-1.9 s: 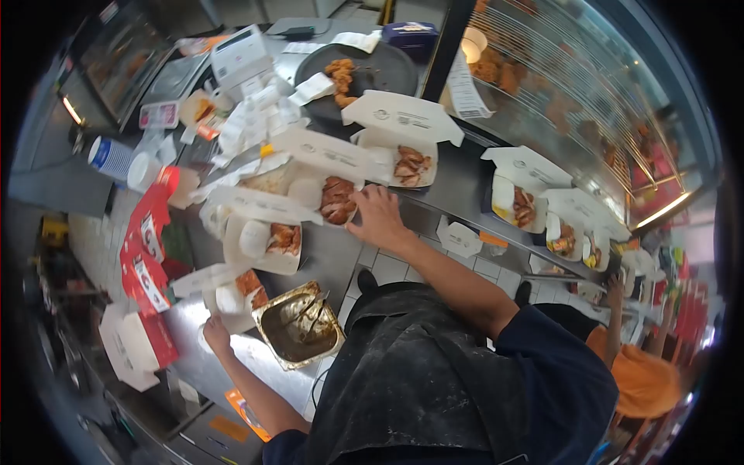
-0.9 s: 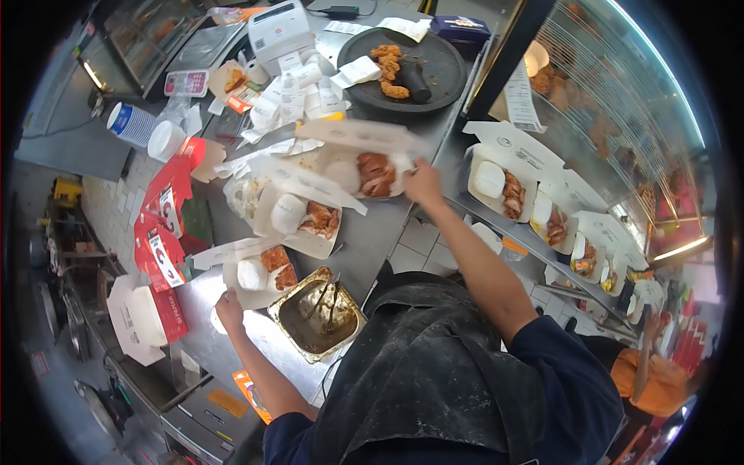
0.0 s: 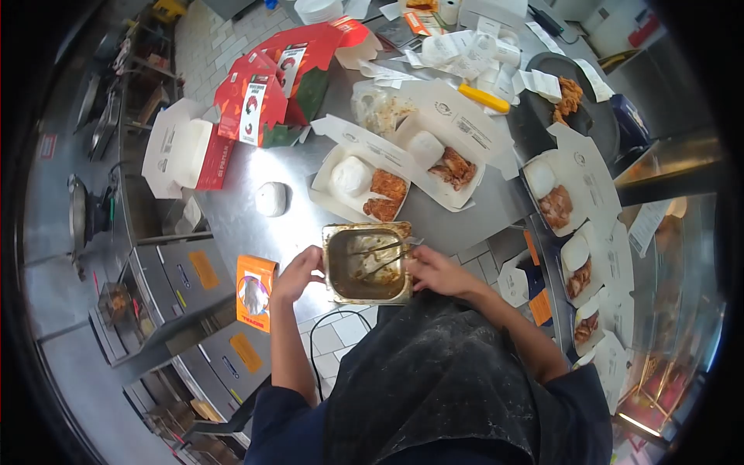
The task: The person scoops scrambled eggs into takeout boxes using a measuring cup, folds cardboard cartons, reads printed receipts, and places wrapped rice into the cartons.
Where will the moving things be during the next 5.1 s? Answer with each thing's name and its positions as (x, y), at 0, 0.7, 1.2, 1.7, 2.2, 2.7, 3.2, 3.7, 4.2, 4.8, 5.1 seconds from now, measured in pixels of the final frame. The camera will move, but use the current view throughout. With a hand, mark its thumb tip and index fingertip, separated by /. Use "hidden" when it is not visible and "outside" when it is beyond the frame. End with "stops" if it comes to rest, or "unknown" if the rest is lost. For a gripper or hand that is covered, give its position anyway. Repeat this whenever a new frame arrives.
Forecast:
takeout box with rice and small grilled chicken portion: (441, 162) (473, 182) (497, 199) (522, 219) hidden hidden hidden hidden hidden hidden hidden
takeout box with rice and breaded cutlet: (365, 188) (365, 188) (381, 200) (405, 221) hidden hidden hidden hidden hidden hidden hidden
square metal pan with tongs: (367, 264) (266, 239) (273, 235) stops
orange measuring cup: hidden hidden hidden hidden hidden (604, 420) (604, 420) (604, 420) (604, 420) (617, 410) (602, 412)
left hand: (307, 240)/(318, 248) (319, 197)/(302, 184) (338, 196)/(333, 192) (375, 241)/(358, 229) (553, 407)/(554, 401) (556, 449)/(559, 446) (570, 461)/(571, 458) (577, 458)/(580, 453) (571, 461)/(573, 454) (572, 450)/(576, 441) (575, 442)/(579, 432)
right hand: (409, 254)/(407, 255) (517, 205)/(517, 201) (525, 225)/(525, 221) (526, 265)/(535, 249) (556, 411)/(559, 403) (554, 460)/(554, 455) (571, 464)/(572, 460) outside/(586, 460) (589, 462)/(590, 458) (613, 418)/(613, 418) (603, 419)/(602, 419)

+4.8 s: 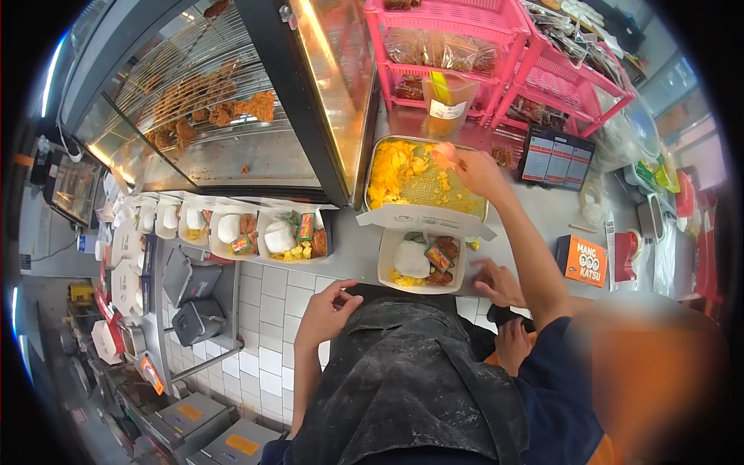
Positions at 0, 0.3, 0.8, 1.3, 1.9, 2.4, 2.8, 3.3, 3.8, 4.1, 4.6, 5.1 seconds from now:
orange measuring cup: (444, 155) (400, 197) (397, 197) (397, 200) (408, 191) (412, 189) (414, 205) (334, 234) (133, 220) (140, 208) (152, 223) (157, 223)
left hand: (360, 297)/(355, 280) (357, 283)/(354, 266) (386, 216)/(392, 218) (388, 225)/(386, 220) (309, 298)/(325, 290) unknown
right hand: (456, 166)/(460, 165) (417, 196)/(422, 197) (403, 200)/(405, 205) (403, 193)/(403, 197) (423, 195)/(422, 200) (413, 191)/(416, 191) (421, 195)/(420, 196) (341, 258)/(341, 252) (129, 227)/(132, 223) (139, 218)/(142, 214) (153, 236)/(151, 234) (156, 238)/(154, 235)

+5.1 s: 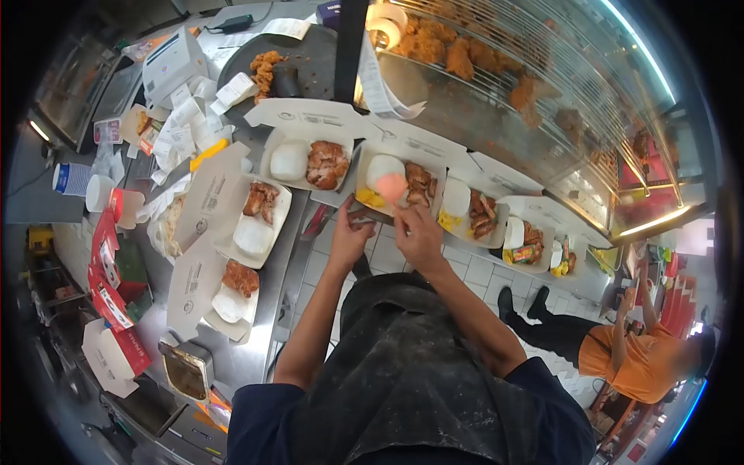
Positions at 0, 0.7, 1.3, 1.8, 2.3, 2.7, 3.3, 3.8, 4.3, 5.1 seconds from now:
takeout box with rice and sliced grilled chicken: (396, 185) (422, 198) (484, 223) (516, 236) (520, 241) (519, 240) (514, 238) stops
orange measuring cup: (392, 187) (591, 266) (608, 275) (636, 225) (606, 229) (624, 222) (621, 224) (619, 225) (611, 236) (615, 247)
takeout box with rice, chicken, eggs and sauce packet: (468, 213) (483, 217) (529, 242) (551, 252) stops
takeout box with rice, fried chicken and sauce packet: (523, 242) (532, 248) (563, 266) (576, 274) stops
takeout box with rice, eggs, greens and round patty: (563, 258) (550, 270) (567, 278) (603, 284) stops
left hand: (371, 220)/(350, 193) (402, 207)/(390, 196) (470, 234)/(457, 222) (506, 247)/(493, 237) (513, 253)/(499, 244) (514, 252)/(498, 243) (509, 252)/(495, 243) (509, 250)/(495, 242) (510, 250)/(494, 241) (451, 312)/(435, 315)
right hand: (396, 217)/(397, 212) (585, 278)/(589, 275) (604, 285)/(606, 283) (639, 233)/(639, 231) (608, 240)/(606, 238) (625, 230)/(623, 229) (607, 239)/(601, 234) (619, 233)/(619, 231) (616, 237)/(616, 236) (619, 245)/(617, 245)

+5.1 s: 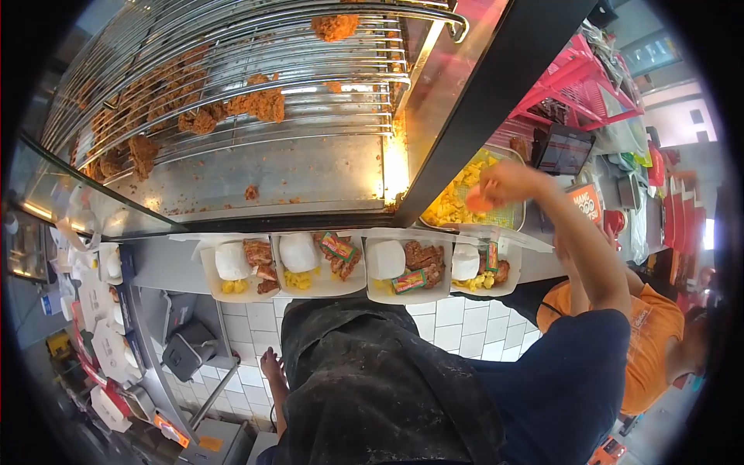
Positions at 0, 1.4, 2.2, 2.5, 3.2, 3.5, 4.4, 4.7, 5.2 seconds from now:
orange measuring cup: (479, 200) (470, 193) (461, 190) (485, 187) (316, 289) (230, 286) (232, 290) (241, 283) (238, 287)
left hand: (269, 343)/(267, 345) (270, 322)/(270, 323) (266, 318)/(266, 319) (262, 320)/(262, 320) (239, 319)/(240, 320) (216, 314)/(219, 313) stops
right hand: (485, 193)/(486, 193) (476, 184)/(479, 184) (474, 188)/(478, 198) (502, 188)/(501, 195) (332, 302)/(334, 309) (233, 298)/(240, 298) (236, 302)/(241, 307) (243, 298)/(248, 302) (240, 296)/(245, 300)

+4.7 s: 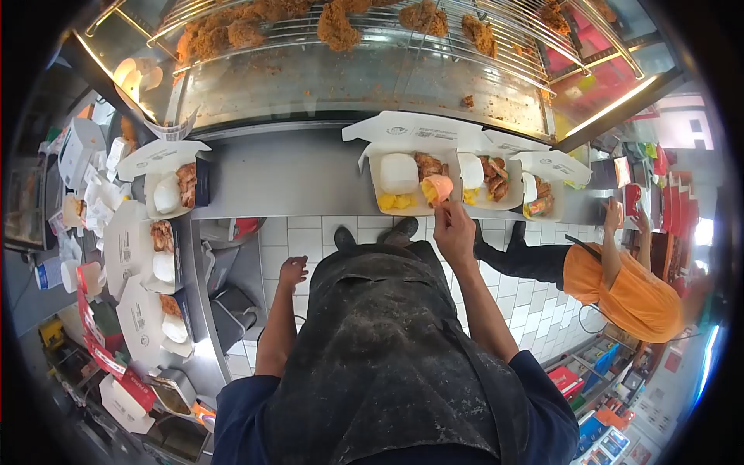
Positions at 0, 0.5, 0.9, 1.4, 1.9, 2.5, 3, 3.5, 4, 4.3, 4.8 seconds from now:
takeout box with rice and sliced grilled chicken: (412, 180) (412, 180) (412, 180) (412, 180) (412, 180) (412, 180) (412, 180) (414, 178) (426, 179) (431, 182) (431, 182)
orange measuring cup: (437, 188) (434, 192) (431, 193) (501, 188) (540, 178) (558, 179) (579, 151) (565, 148) (557, 145) (564, 145) (575, 186)
takeout box with rice, chicken, eggs and sauce packet: (484, 180) (484, 180) (484, 180) (484, 180) (484, 180) (484, 180) (484, 180) (488, 178) (500, 183) stops
left hand: (306, 255)/(304, 257) (307, 251)/(305, 253) (310, 250)/(307, 252) (315, 247)/(312, 251) (343, 236)/(340, 238) (385, 255)/(377, 256) (380, 244)/(377, 245) (368, 175)/(357, 176) (378, 175)/(365, 172) (274, 206)/(272, 202) (204, 191)/(196, 198)
right hand: (437, 205)/(442, 209) (436, 202)/(442, 206) (439, 201)/(443, 206) (512, 197)/(509, 204) (543, 193)/(543, 196) (571, 185)/(567, 189) (583, 152)/(582, 151) (576, 151)/(574, 154) (563, 146)/(560, 147) (572, 155)/(568, 149) (591, 203)/(586, 201)

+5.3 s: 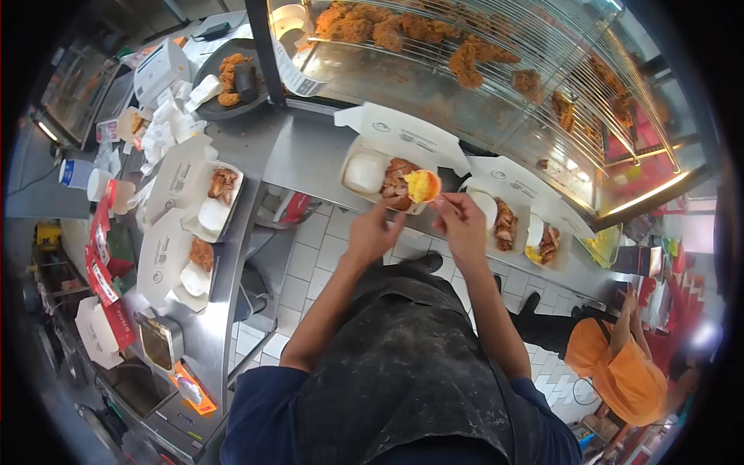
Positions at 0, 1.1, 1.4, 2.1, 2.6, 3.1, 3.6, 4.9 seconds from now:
takeout box with rice and large grilled chicken portion: (382, 179) (429, 190) (449, 197) (521, 231) stops
takeout box with rice and small grilled chicken portion: (217, 201) (217, 201) (217, 201) (217, 201) (217, 201) (217, 201) (217, 201) (232, 187)
orange measuring cup: (423, 186) (440, 203) (470, 214) (629, 226) (601, 209) (600, 226) (610, 219) (609, 235)
takeout box with rice, chicken, eggs and sauce packet: (543, 242) (543, 242) (543, 242) (614, 274) (620, 274) (620, 274) hidden hidden
left hand: (393, 214)/(384, 200) (406, 181)/(391, 167) (423, 182)/(410, 177) (506, 214)/(491, 212) (497, 228)/(478, 223) (502, 233)/(489, 228) (392, 216)/(379, 212) (236, 209)/(233, 202)
right hand: (443, 198)/(441, 197) (440, 225)/(443, 223) (474, 232)/(476, 230) (633, 231)/(632, 231) (603, 217)/(603, 218) (598, 218)/(597, 222) (619, 217)/(617, 219) (616, 232)/(613, 234)

